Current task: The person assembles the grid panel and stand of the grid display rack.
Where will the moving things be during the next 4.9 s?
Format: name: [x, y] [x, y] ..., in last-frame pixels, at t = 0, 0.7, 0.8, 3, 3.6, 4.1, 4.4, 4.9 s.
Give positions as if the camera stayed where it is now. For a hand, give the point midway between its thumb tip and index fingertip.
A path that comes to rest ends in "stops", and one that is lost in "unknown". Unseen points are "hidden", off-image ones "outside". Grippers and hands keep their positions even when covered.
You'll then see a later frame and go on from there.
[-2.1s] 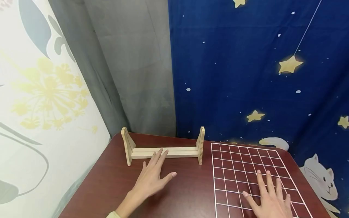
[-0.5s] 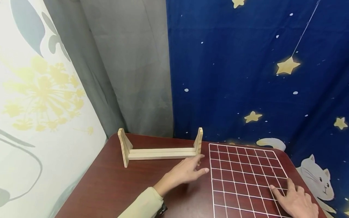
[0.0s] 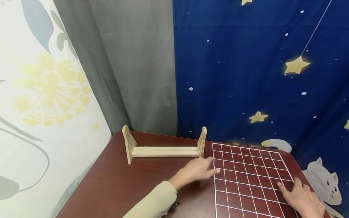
white wire grid panel: [252, 177] [252, 177] [253, 178] [256, 171] [258, 166] [252, 161] [250, 156] [247, 152]
left hand: [214, 167] [214, 171] [215, 170] [213, 159] [219, 154] [208, 139] [203, 136] [197, 133]
right hand: [287, 189] [289, 188] [290, 188] [293, 184] [302, 179] [296, 169] [294, 164] [293, 158]

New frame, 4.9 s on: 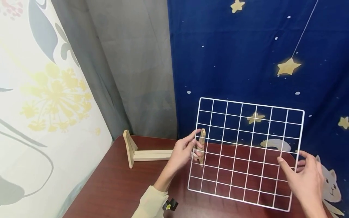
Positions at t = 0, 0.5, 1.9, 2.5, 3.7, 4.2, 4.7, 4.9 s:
white wire grid panel: [244, 151] [231, 146] [223, 144] [226, 148] [227, 151] [227, 150] stops
left hand: [195, 135] [186, 133] [171, 136] [170, 137] [175, 137] stops
right hand: [289, 156] [272, 153] [263, 150] [274, 149] [216, 129] [218, 129] stops

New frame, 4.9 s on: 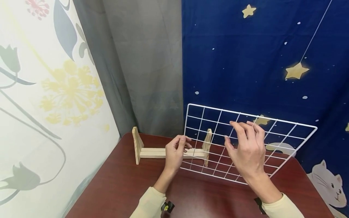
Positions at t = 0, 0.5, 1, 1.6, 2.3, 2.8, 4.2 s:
white wire grid panel: [237, 150] [242, 151] [241, 152] [245, 153] [243, 152] [245, 152] hidden
wooden rack stand: [172, 153] [172, 153] [172, 153] [172, 153] [173, 152] [181, 153] hidden
left hand: [184, 138] [150, 124] [127, 125] [129, 129] [132, 129] [141, 129] unknown

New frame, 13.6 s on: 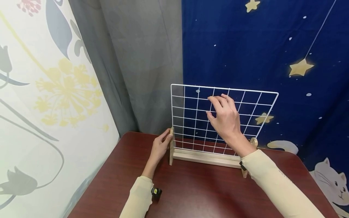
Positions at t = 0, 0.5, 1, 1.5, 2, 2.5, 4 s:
white wire grid panel: [217, 122] [217, 125] [217, 127] stops
right hand: [206, 104] [206, 106] [205, 109] stops

